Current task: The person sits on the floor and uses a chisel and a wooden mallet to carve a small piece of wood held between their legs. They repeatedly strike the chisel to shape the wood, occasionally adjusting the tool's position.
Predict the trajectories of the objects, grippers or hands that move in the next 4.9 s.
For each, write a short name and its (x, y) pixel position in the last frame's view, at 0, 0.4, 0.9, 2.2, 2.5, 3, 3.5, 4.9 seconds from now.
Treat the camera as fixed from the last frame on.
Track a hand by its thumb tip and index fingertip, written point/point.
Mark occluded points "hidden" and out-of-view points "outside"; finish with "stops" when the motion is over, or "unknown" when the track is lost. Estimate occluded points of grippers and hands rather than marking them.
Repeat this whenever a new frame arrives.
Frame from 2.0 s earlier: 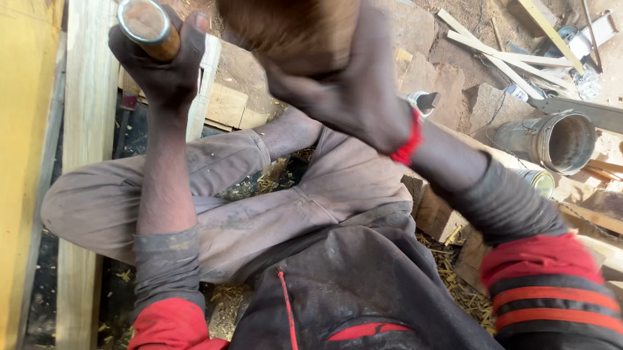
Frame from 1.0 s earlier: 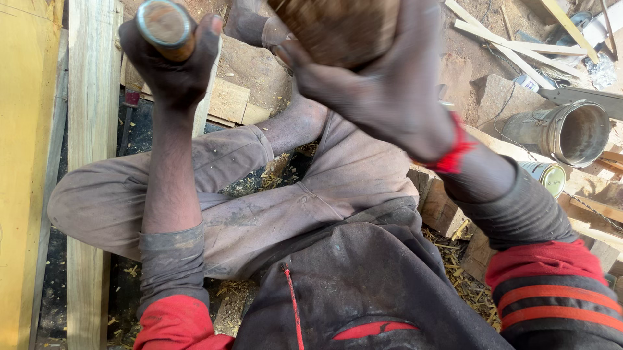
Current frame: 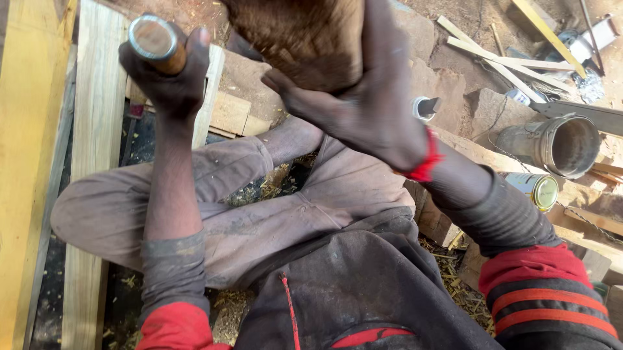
wooden mallet: (302, 41) (288, 34) (154, 22) (348, 65) (251, 46) (371, 76) (377, 78) (373, 71)
wide chisel with orange blade: (164, 51) (153, 49) (158, 56) (180, 47) (130, 33) (40, 9) (86, 99) (85, 108)
narrow chisel with dark handle: (136, 109) (136, 109) (136, 109) (136, 109) (136, 109) (136, 109) (136, 109) (155, 61)
left hand: (199, 50)/(153, 38) (192, 53)/(168, 37) (189, 40)/(165, 30) (221, 39)/(195, 43) (209, 50)/(165, 37) (71, 11)/(35, 2) (122, 62)/(88, 36) (185, 38)/(174, 50)
right hand: (283, 92)/outside (267, 93)/(297, 8) (247, 93)/(258, 13) (341, 132)/(361, 91) (296, 116)/(316, 61) (370, 126)/(396, 107) (374, 125)/(392, 109) (372, 120)/(393, 107)

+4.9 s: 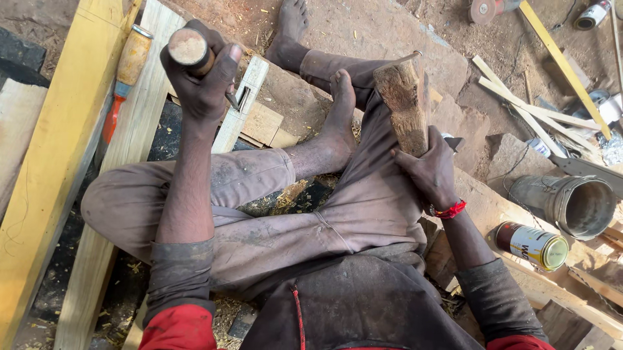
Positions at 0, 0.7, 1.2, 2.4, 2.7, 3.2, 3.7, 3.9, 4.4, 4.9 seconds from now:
wooden mallet: (404, 105) (404, 105) (407, 104) (428, 33) (498, 28) (282, 46) (262, 67) outside (326, 74) (430, 86)
narrow chisel with dark handle: (202, 66) (213, 60) (235, 65) (234, 70) (222, 79) (222, 79) (221, 84) (220, 86) (233, 81) (218, 105)
left hand: (236, 50)/(223, 59) (251, 59)/(233, 68) (267, 66)/(253, 73) (260, 72)/(245, 78) (251, 78)/(238, 84) (254, 80)/(237, 81) (241, 86)/(235, 69) (249, 89)/(235, 92) (258, 85)/(249, 86) (256, 85)/(241, 98)
right hand: (395, 152)/(418, 143) (395, 152)/(416, 142) (395, 154)/(416, 141) (333, 97)/(350, 48) (425, 94)/(454, 28) (330, 139)/(333, 92) (322, 127)/(327, 81) (434, 79)/(460, 12) (367, 135)/(382, 83) (401, 141)/(414, 132)

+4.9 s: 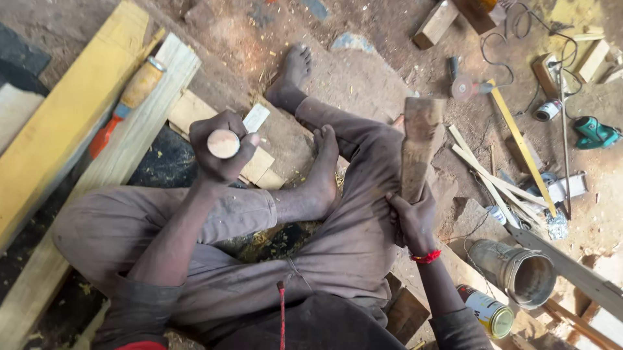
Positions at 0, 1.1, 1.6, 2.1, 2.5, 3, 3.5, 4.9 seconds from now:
wooden mallet: (420, 148) (418, 150) (529, 113) (364, 79) (231, 100) (331, 121) (412, 160) (303, 116)
narrow chisel with dark handle: (224, 145) (173, 102) (188, 110) (221, 102) (229, 108) (238, 116) (186, 121) hidden
left hand: (266, 133)/(248, 142) (163, 81)/(161, 95) (193, 104)/(188, 107) (237, 112)/(229, 114) (244, 116)/(236, 100) (252, 117)/(235, 126) (215, 124)/(200, 127) (288, 122)/(279, 104)
right hand: (389, 194)/(401, 186) (391, 194)/(405, 189) (477, 120)/(452, 124) (327, 148)/(340, 146) (316, 151)/(320, 122) (346, 184)/(359, 150) (383, 205)/(395, 200) (330, 187)/(349, 162)

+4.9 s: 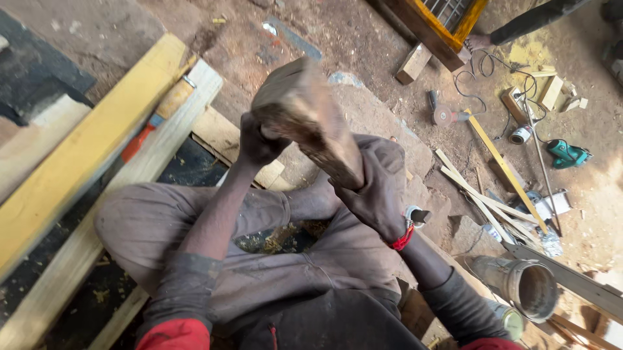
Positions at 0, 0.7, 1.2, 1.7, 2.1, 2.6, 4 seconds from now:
wooden mallet: (313, 124) (393, 184) (397, 172) (399, 161) (395, 161) (389, 160) (391, 169)
wide chisel with orange blade: (155, 121) (155, 121) (155, 121) (155, 121) (174, 106) (121, 74) (218, 108)
narrow chisel with dark handle: hidden (251, 126) (221, 124) (250, 140) (222, 166) stops
left hand: (299, 133)/(291, 119) (275, 125)/(263, 129) (246, 110)/(232, 118) (261, 133)/(242, 127) (193, 115)/(168, 92) (146, 95)/(115, 71) (242, 95)/(238, 111)
right hand: (337, 184)/(353, 161) (381, 221)/(396, 211) (381, 213)/(395, 213) (382, 202)/(394, 201) (379, 201)/(391, 200) (373, 203)/(384, 201) (376, 208)/(387, 204)

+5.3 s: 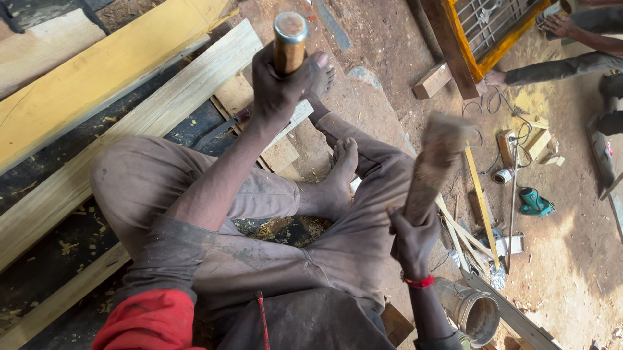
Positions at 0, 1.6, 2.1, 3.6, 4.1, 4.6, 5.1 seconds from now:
wooden mallet: (431, 173) (385, 178) (406, 187) (396, 185) (393, 184) (380, 214) (397, 190)
wide chisel with orange blade: (288, 53) (381, 257) (369, 254) (357, 254) (360, 252) (423, 187) (346, 167)
left hand: (319, 61)/(307, 64) (401, 294)/(412, 299) (94, 213)/(69, 198) (111, 222)/(105, 209) (282, 218)/(286, 210) (426, 210)/(442, 178) (360, 188)/(362, 179)
right hand: (392, 207)/(406, 202) (367, 239)/(370, 236) (375, 228)/(372, 220) (366, 228)/(362, 215) (367, 226)/(360, 220) (373, 225)/(370, 217) (378, 226)/(376, 219)

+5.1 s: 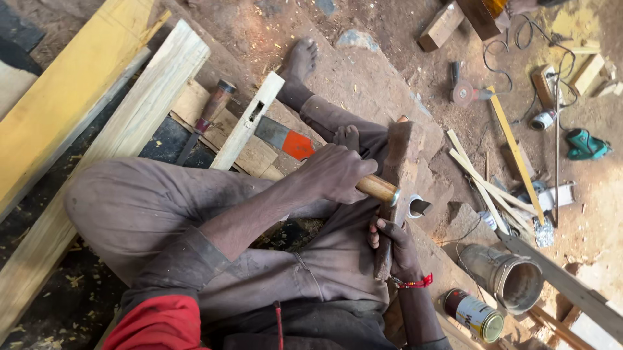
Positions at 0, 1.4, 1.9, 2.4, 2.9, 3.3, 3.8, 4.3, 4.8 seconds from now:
wooden mallet: (397, 180) (422, 213) (470, 229) (423, 211) (403, 211) (397, 205) (419, 198) (422, 195) (423, 193)
wide chisel with orange blade: (336, 165) (326, 169) (319, 170) (315, 161) (315, 173) (303, 154) (178, 52) (207, 72) (206, 77)
left hand: (352, 186)/(353, 177) (349, 192)/(350, 175) (345, 200)/(346, 181) (340, 188)/(339, 176) (341, 196)/(341, 183) (325, 176)/(329, 164) (215, 57)/(202, 39) (238, 76)/(220, 70) (237, 78)/(218, 72)
right hand: (380, 222)/(379, 214) (360, 246)/(369, 243) (392, 247)/(399, 246) (364, 247)/(371, 246) (353, 248)/(366, 245) (350, 245)/(363, 239) (377, 230)/(389, 229) (384, 225)/(392, 225) (383, 224)/(393, 225)

